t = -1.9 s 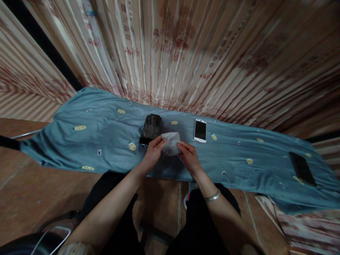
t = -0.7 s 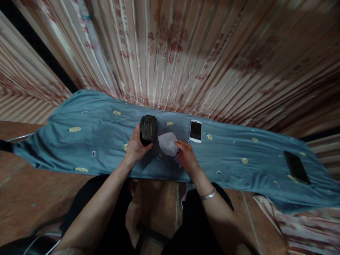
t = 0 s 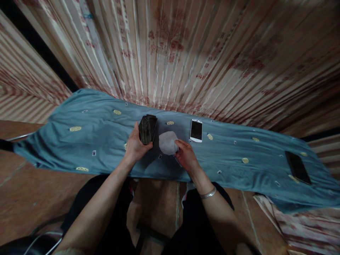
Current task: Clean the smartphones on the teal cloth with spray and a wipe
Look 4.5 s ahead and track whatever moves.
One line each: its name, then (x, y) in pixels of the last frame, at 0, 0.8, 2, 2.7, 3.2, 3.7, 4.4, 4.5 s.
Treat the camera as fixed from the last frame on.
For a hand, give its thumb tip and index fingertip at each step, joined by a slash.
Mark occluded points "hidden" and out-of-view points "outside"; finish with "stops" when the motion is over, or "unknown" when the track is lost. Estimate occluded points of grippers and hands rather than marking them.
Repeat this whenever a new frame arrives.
white cleaning wipe: hidden (177, 146) (179, 147) (176, 134) (171, 135) stops
black smartphone: (148, 130) (168, 138) (167, 143) (171, 148) stops
left hand: (150, 143)/(137, 121) (166, 153)/(158, 129) (159, 137)/(167, 135) (163, 138)/(175, 137) (164, 137)/(175, 139) (166, 139)/(176, 143) (162, 136)/(173, 139) (164, 137)/(175, 141)

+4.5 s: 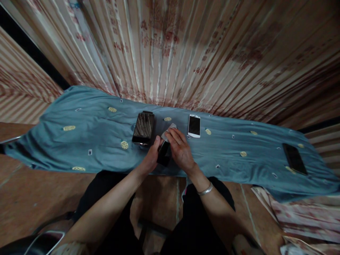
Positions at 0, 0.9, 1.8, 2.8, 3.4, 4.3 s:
white cleaning wipe: (168, 132) (171, 129) stops
black smartphone: (167, 147) (167, 147) (167, 146) (170, 139) (171, 138) (168, 138)
left hand: (161, 134)/(173, 137) (162, 135)/(173, 136) (161, 133)/(174, 134) (163, 128)/(174, 131) (163, 129)/(176, 132) (159, 127)/(171, 127)
right hand: (171, 143)/(162, 133) (177, 139)/(170, 125) (176, 140)/(169, 126) (174, 142)/(166, 129) (176, 140)/(169, 127) (177, 140)/(170, 127)

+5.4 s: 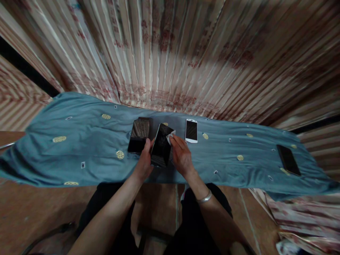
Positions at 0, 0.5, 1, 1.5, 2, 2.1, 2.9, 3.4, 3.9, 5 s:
black smartphone: (163, 145) (164, 146) (161, 144) (164, 147) (163, 147) (165, 148) (165, 148) (165, 148) (166, 149) (168, 152)
left hand: (151, 135)/(164, 132) (153, 137)/(166, 134) (150, 136)/(161, 131) (154, 137)/(166, 135) (152, 139)/(165, 134) (154, 138)/(167, 135) (156, 137)/(169, 136) (154, 138)/(167, 136) (156, 138)/(169, 137) (162, 140)/(173, 141)

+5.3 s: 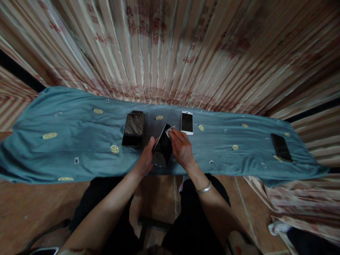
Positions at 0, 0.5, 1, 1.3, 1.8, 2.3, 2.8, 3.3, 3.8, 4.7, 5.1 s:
white cleaning wipe: (169, 132) (169, 131) (169, 130) (168, 131) (164, 133) (165, 134) (161, 136) (153, 144) stops
left hand: (156, 134)/(168, 134) (157, 136)/(170, 137) (157, 138)/(170, 141) (158, 137)/(171, 140) (157, 132)/(169, 135) (157, 131)/(170, 132) (155, 132)/(168, 134) (144, 136)/(160, 137) (144, 134)/(159, 141) (145, 133)/(161, 134) (144, 136)/(161, 134)
right hand: (173, 139)/(165, 131) (172, 139)/(165, 131) (172, 138)/(165, 131) (172, 138)/(164, 131) (168, 141)/(160, 134) (168, 143)/(160, 135) (165, 144)/(156, 138) (157, 155)/(148, 147) (157, 155)/(148, 148) (160, 153)/(151, 145) (160, 154)/(151, 148)

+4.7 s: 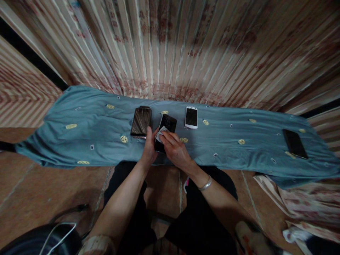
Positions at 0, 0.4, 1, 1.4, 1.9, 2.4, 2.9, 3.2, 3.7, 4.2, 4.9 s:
white cleaning wipe: (161, 134) (161, 135) (163, 132) (161, 133) (165, 131) (166, 131) (165, 131) (168, 130) (170, 129) (167, 134) (166, 137)
left hand: (150, 124)/(166, 126) (150, 127)/(166, 125) (152, 126)/(167, 123) (149, 126)/(164, 124) (150, 125)/(166, 123) (149, 125)/(164, 122) (147, 123)/(163, 121) (147, 122)/(163, 122) (146, 123)/(163, 122) (144, 125)/(162, 121) (143, 123)/(161, 121)
right hand: (164, 143)/(156, 136) (164, 144)/(156, 138) (167, 141)/(158, 134) (165, 144)/(155, 136) (170, 140)/(160, 132) (170, 139)/(161, 132) (170, 140)/(161, 132) (172, 139)/(163, 129) (174, 137)/(166, 129) (171, 140)/(163, 134) (172, 144)/(163, 138)

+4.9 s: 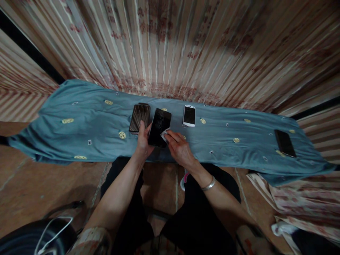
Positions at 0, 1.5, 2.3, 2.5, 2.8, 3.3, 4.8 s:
left hand: (142, 119)/(160, 118) (143, 120)/(161, 117) (144, 121)/(160, 118) (146, 119)/(163, 119) (145, 120)/(161, 119) (147, 121)/(164, 121) (148, 121)/(165, 126)
right hand: (170, 140)/(161, 135) (169, 142)/(161, 136) (167, 142)/(160, 138) (169, 141)/(162, 136) (165, 143)/(158, 139) (166, 142)/(158, 138) (162, 147)/(154, 142)

